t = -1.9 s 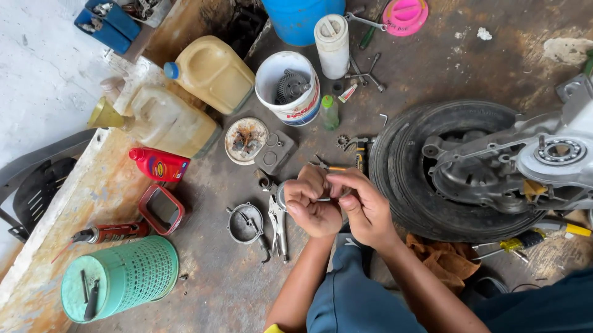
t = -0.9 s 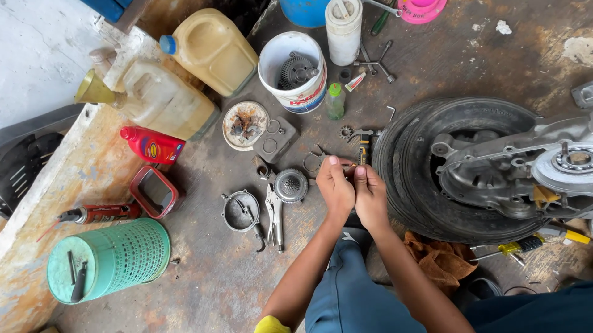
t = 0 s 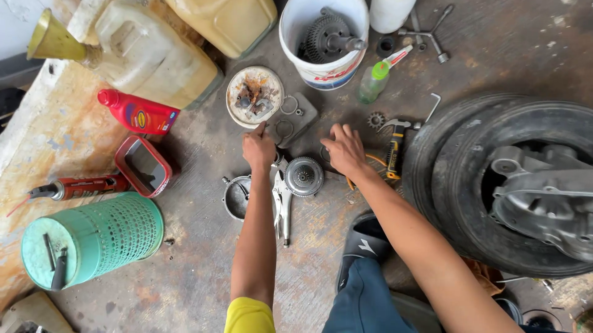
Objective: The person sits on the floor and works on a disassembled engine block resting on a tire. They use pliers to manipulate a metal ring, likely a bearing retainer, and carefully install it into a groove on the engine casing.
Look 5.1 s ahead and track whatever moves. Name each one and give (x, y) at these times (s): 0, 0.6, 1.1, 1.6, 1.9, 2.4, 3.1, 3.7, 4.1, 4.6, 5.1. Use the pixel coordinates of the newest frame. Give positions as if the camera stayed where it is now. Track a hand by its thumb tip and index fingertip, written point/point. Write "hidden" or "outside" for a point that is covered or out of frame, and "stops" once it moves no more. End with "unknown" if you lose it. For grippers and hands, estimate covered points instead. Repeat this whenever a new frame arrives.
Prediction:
large metal circlip: (326, 153) (334, 155) (343, 157) (336, 158) (358, 155) outside hidden outside outside outside outside
orange-handled circlip pliers: (362, 166) (362, 166) (362, 166) (350, 158) (363, 160) outside outside outside outside outside outside
left hand: (266, 132)/(265, 124) (276, 132)/(269, 125) (352, 152)/(348, 138) (320, 143)/(335, 142) (350, 142)/(363, 137) outside outside outside outside outside outside
right hand: (328, 146)/(325, 144) (323, 138)/(326, 136) (358, 153)/(358, 143) (344, 172)/(361, 152) (353, 170)/(364, 163) outside outside outside outside outside unknown

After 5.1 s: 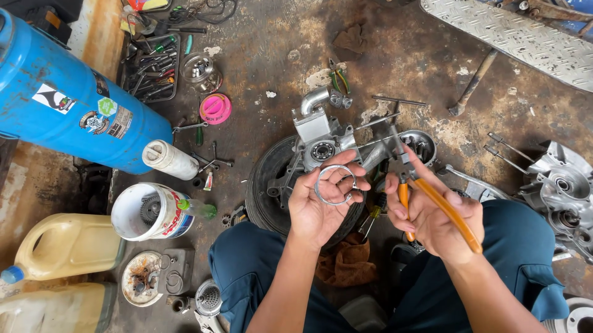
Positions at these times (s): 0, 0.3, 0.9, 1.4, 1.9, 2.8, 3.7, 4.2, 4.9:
large metal circlip: (335, 184) (332, 184) (291, 165) (304, 172) (316, 179) (338, 177) (350, 165) (348, 164) (315, 159)
orange-handled circlip pliers: (417, 185) (416, 181) (398, 163) (396, 159) (392, 181) (374, 182) (382, 178) (381, 177) (389, 168)
left hand: (315, 171)/(352, 153) (311, 171)/(349, 154) (300, 159)/(303, 154) (298, 160)/(304, 156) (303, 168)/(310, 165) (324, 169)/(328, 167) (342, 175)/(342, 173) (336, 170)/(338, 167) (319, 162)/(318, 158)
right hand: (451, 197)/(398, 148) (462, 188)/(401, 150) (433, 176)/(393, 158) (404, 161)/(396, 160) (378, 174)/(382, 173) (356, 183)/(356, 182) (362, 175)/(365, 174) (363, 172)/(367, 173) (378, 176)/(376, 148)

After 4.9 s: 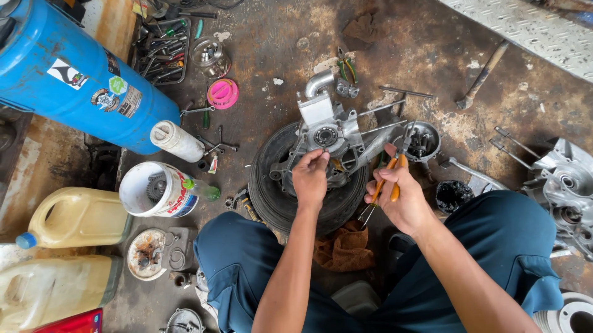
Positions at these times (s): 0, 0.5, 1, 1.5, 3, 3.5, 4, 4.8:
large metal circlip: (322, 153) (319, 142) stops
orange-handled circlip pliers: (397, 165) (387, 154) (371, 166) (355, 176) (349, 173) stops
left hand: (326, 156)/(325, 151) (312, 151)/(309, 147) (316, 149)/(312, 147) (312, 145)/(308, 144) (311, 143)/(312, 148) (314, 141)/(314, 144) (314, 142)/(312, 146) (313, 147)/(279, 123)
right hand: (385, 172)/(385, 144) (373, 162)/(381, 146) (369, 174)/(371, 156) (360, 165)/(355, 167) (357, 161)/(351, 167) (357, 160)/(351, 166) (356, 160)/(350, 166) (352, 160)/(347, 171)

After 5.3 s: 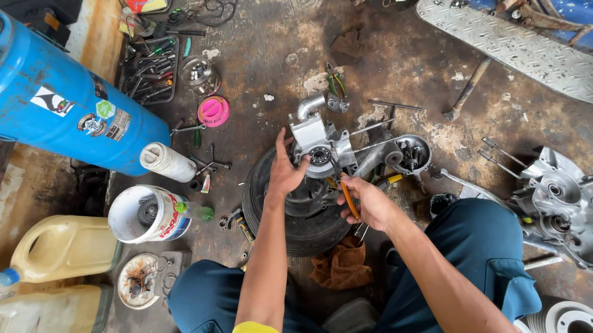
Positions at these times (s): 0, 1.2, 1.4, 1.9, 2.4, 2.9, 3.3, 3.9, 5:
left hand: (308, 160)/(283, 130) (309, 159)/(289, 128) (311, 157)/(289, 128) (310, 160)/(290, 129) (314, 151)/(287, 125) (318, 145)/(289, 123) (314, 146)/(295, 134) (316, 146)/(298, 138) (319, 146)/(300, 137)
right hand: (344, 174)/(338, 188) (347, 176)/(344, 187) (346, 175)/(343, 186) (358, 170)/(342, 169) (345, 172)/(340, 175) (345, 168)/(340, 176) (343, 169)/(339, 175) (343, 170)/(339, 176) (329, 178)/(333, 186)

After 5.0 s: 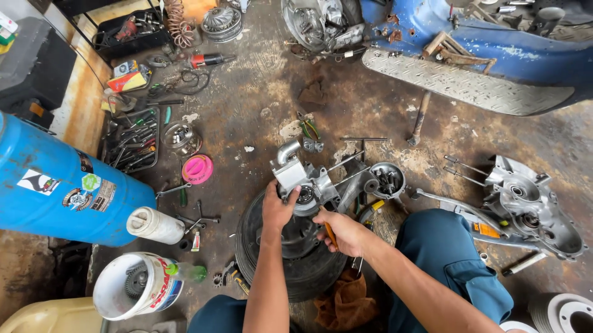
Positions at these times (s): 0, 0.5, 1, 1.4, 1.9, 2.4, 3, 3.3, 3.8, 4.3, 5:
orange-handled circlip pliers: (326, 224) (325, 222) (326, 221) (325, 219) (324, 217) (322, 217) stops
right hand: (313, 216)/(319, 224) (317, 220)/(320, 222) (320, 219)/(321, 210) (317, 219)/(319, 211) (317, 216)/(319, 210) (318, 221)/(317, 221) (323, 227)/(321, 223) stops

